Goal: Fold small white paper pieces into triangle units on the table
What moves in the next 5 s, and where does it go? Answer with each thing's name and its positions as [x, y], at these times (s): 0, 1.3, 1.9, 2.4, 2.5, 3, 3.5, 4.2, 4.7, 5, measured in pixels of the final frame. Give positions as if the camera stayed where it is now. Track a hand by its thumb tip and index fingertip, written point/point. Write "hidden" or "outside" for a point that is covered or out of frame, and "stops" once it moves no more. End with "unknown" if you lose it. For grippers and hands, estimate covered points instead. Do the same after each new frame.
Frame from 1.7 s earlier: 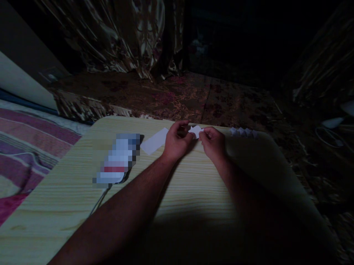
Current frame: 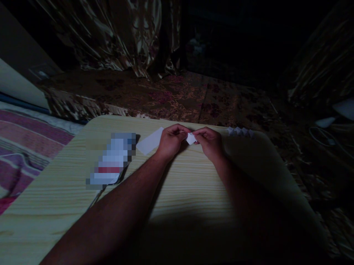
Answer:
left hand: [189, 134]/[189, 132] [192, 136]/[188, 128] [195, 137]/[189, 127] [193, 136]/[187, 128] [193, 136]/[187, 128] [193, 136]/[187, 128] [193, 137]/[187, 127] [195, 136]/[189, 130] stops

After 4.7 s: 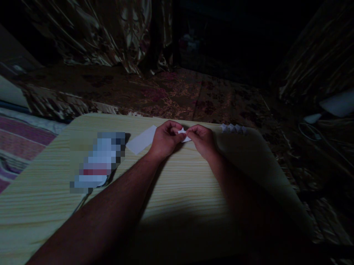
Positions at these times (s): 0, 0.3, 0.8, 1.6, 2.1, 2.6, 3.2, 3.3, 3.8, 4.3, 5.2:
small folded white paper piece: [185, 135] [185, 135] [186, 136] [184, 134] [183, 134] [184, 136] [184, 136] [184, 136] [184, 137] [183, 135] [178, 130]
left hand: [187, 135]/[181, 129] [188, 136]/[182, 130] [188, 138]/[182, 132] [186, 135]/[181, 128] [185, 134]/[180, 129] [183, 133]/[182, 134] [183, 132]/[181, 134] [183, 131]/[181, 134] [184, 132]/[182, 135] [183, 130]/[181, 133] [178, 130]/[173, 120]

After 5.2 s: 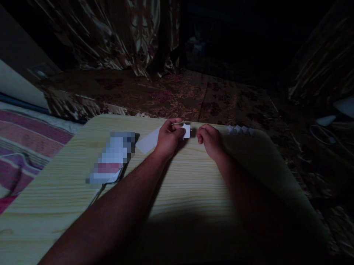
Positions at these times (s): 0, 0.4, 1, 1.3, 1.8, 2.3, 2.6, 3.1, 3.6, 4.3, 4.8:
small folded white paper piece: [186, 131] [187, 129] [189, 133] [189, 134] [191, 136] [190, 137] [192, 136] [188, 132] stops
left hand: [186, 130]/[181, 121] [187, 131]/[184, 123] [190, 132]/[187, 123] [191, 134]/[188, 129] [191, 135]/[190, 132] [190, 133]/[189, 132] [192, 133]/[189, 131] [194, 136]/[190, 127] [192, 133]/[187, 128] stops
right hand: [200, 130]/[199, 134] [192, 134]/[193, 131] [192, 136]/[194, 136] [192, 134]/[193, 132] [192, 134]/[194, 134] [194, 134]/[193, 133] [194, 134]/[193, 129] [193, 133]/[194, 132] stops

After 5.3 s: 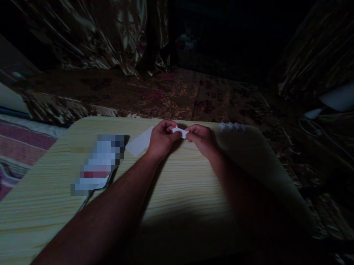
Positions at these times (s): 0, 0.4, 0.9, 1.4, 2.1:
left hand: [183, 133]/[176, 127] [185, 134]/[178, 128] [185, 134]/[179, 128] [187, 135]/[180, 131] [187, 135]/[182, 131]

